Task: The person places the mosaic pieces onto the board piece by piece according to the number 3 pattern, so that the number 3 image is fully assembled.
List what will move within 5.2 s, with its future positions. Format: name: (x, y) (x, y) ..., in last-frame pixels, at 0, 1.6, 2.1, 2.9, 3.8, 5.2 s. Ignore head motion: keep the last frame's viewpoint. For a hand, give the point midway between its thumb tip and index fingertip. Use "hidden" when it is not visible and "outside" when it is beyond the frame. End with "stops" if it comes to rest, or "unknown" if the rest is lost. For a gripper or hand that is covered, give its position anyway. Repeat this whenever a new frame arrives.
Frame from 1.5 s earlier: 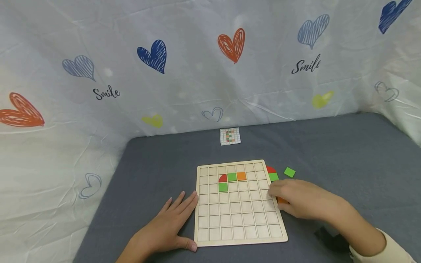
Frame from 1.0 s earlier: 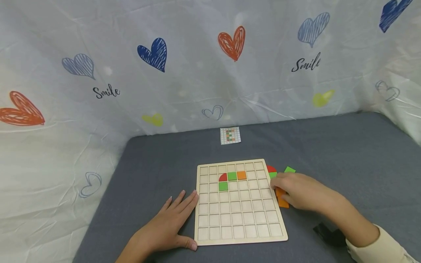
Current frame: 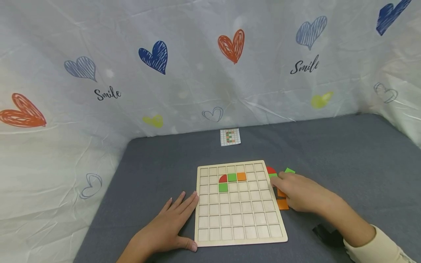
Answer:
orange square tile: (282, 194) (278, 192) (279, 192) (277, 191) (251, 195) (223, 200)
right hand: (280, 191) (279, 194) (280, 194) (274, 196) (250, 199) (223, 203)

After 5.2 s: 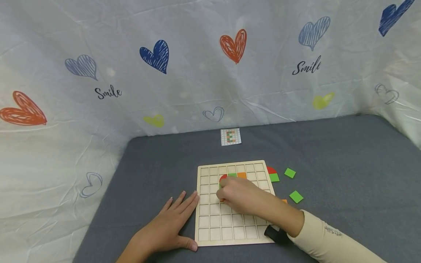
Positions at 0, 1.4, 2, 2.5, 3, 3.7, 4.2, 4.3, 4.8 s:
green square tile: (290, 172) (290, 172) (290, 172) (289, 175) (289, 176) (280, 178) (273, 182) (271, 183) (259, 187)
right hand: (224, 203) (230, 221) (266, 194) (284, 179) (285, 177) (276, 181) (271, 184) (268, 184) (257, 188)

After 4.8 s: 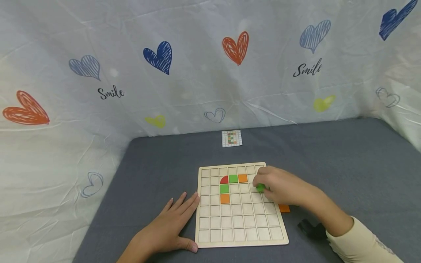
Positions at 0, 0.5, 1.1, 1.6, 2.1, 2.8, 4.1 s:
green square tile: (261, 188) (248, 193) (241, 195) (236, 197) stops
right hand: (258, 189) (248, 194) (241, 197) (236, 200) (235, 200) (244, 215) (284, 204)

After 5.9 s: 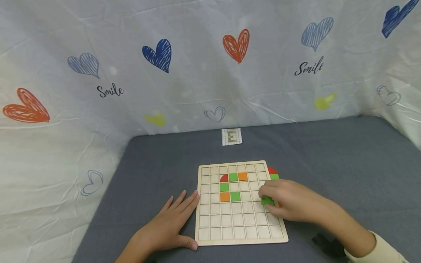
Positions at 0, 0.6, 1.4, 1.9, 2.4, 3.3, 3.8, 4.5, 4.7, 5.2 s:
green square tile: (268, 201) (252, 203) (235, 206) (226, 207) stops
right hand: (263, 204) (249, 206) (234, 208) (227, 209) (223, 209) (231, 229) (246, 215) (265, 182) (265, 180) (270, 177)

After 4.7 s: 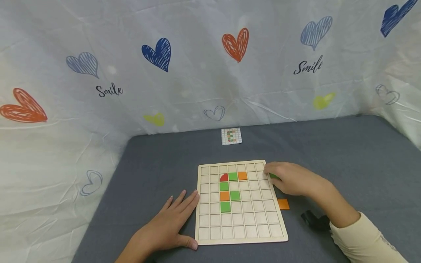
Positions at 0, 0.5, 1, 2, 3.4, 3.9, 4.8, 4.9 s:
red quarter-circle tile: hidden hidden (286, 172) (282, 174) (249, 200) (236, 212) (225, 223) (225, 221)
right hand: (265, 178) (270, 176) (285, 175) (280, 177) (246, 203) (235, 215) (225, 225) (226, 225)

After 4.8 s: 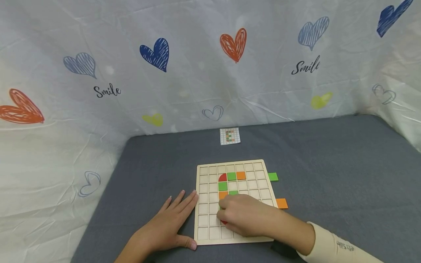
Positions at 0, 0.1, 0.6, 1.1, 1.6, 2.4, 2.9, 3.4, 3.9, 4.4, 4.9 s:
green square tile: (273, 177) (273, 177) (273, 177) (273, 177) (273, 177) (273, 177) (274, 176) (267, 180) (258, 190) (246, 205) (239, 217)
right hand: (224, 225) (225, 225) (228, 225) (228, 223) (249, 210) (275, 181) (274, 178) (266, 182) (257, 192) (249, 206) (242, 217)

